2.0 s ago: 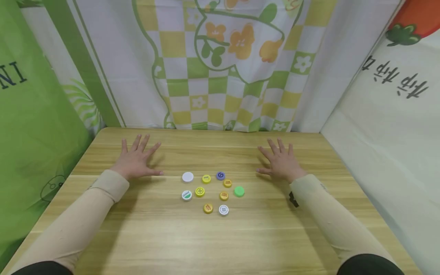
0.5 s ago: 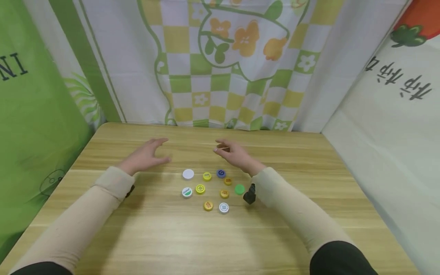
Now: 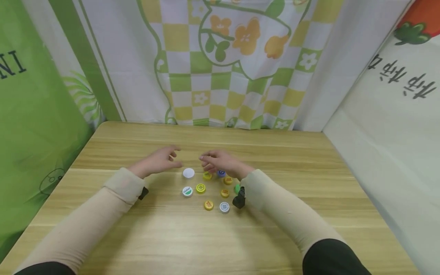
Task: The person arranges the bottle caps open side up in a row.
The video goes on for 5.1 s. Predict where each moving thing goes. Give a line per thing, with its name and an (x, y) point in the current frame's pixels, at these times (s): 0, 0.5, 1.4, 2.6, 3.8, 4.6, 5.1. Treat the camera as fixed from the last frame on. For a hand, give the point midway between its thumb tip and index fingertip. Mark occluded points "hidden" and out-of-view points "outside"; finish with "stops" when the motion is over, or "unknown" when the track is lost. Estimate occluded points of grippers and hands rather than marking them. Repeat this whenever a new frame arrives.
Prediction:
large plain white bottle cap: (188, 173) (189, 173) (187, 172) (180, 151) (175, 154) (179, 158) (179, 158)
left hand: (185, 156) (188, 165) (188, 169) (181, 150) (175, 148) stops
right hand: (204, 157) (196, 168) (193, 172) (187, 151) (185, 155) (186, 159) (187, 158)

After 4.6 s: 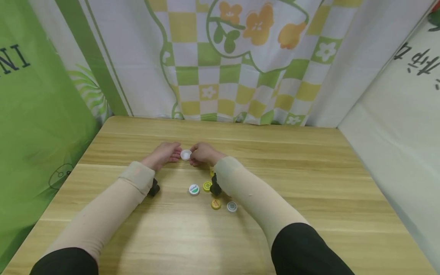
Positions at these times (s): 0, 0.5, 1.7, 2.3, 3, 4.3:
white bottle cap with green logo: (194, 189) (194, 189) (194, 189) (195, 188) (193, 181) (190, 161)
left hand: (185, 147) (184, 147) (191, 172) (195, 183) (194, 180) (193, 159)
right hand: (193, 156) (194, 155) (200, 182) (201, 190) (197, 183) (200, 160)

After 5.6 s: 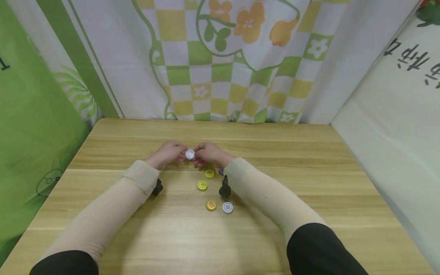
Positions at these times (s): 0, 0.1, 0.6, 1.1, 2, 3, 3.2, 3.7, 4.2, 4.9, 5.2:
yellow bottle cap with ring logo: (203, 185) (203, 185) (203, 185) (203, 185) (203, 185) (203, 185) (203, 185) (204, 183) (202, 175) (199, 167) (200, 161)
left hand: (191, 149) (191, 149) (191, 150) (192, 151) (201, 168) (203, 184) (204, 185) (206, 183) (203, 176) (200, 168) (201, 162)
right hand: (197, 154) (198, 155) (198, 156) (199, 156) (209, 174) (211, 185) (210, 186) (209, 186) (207, 178) (207, 168) (208, 161)

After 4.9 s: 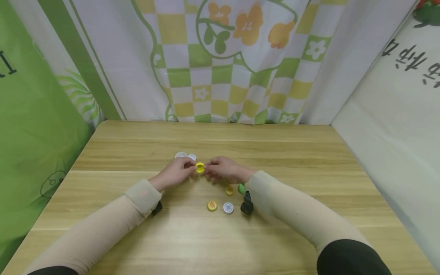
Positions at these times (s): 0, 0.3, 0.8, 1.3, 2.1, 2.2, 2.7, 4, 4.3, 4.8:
yellow bottle cap with ring logo: (200, 167) (201, 162) (201, 155) (201, 154) (201, 154) (201, 156) stops
left hand: (201, 168) (202, 162) (201, 153) (201, 148) (203, 150) (202, 152) (203, 152) (203, 153) (208, 159) (210, 168)
right hand: (208, 169) (209, 162) (209, 157) (209, 154) (209, 154) (209, 155) (210, 156) (211, 157) (213, 162) (217, 172)

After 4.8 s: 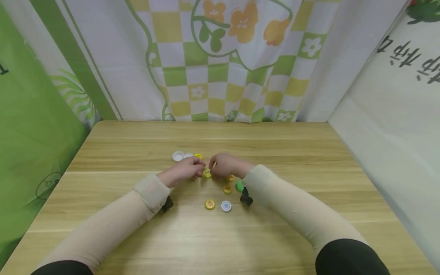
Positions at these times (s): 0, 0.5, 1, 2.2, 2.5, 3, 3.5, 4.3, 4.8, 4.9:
yellow bottle cap with green print: (208, 173) (208, 173) (207, 168) (205, 158) (205, 156) (205, 154) (208, 153) (209, 157) stops
left hand: (208, 166) (209, 169) (208, 166) (206, 156) (206, 154) (205, 151) (207, 149) (209, 152) stops
right hand: (215, 171) (213, 175) (213, 171) (212, 156) (213, 155) stops

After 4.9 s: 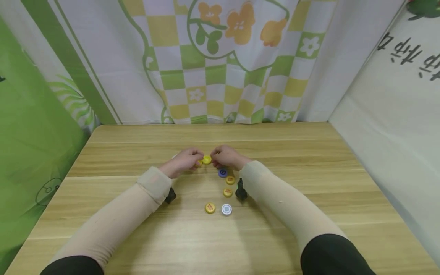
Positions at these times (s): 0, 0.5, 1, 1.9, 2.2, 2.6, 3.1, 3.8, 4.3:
blue bottle cap: (223, 173) (223, 173) (223, 173) (223, 173) (223, 173) (223, 173) (223, 169) (221, 164) (219, 161)
left hand: (207, 155) (206, 157) (205, 156) (216, 164) (220, 167) (224, 171) (223, 167) (220, 162) (222, 157)
right hand: (215, 157) (214, 158) (214, 159) (226, 162) (229, 166) (231, 170) (227, 172) (224, 167) (225, 161)

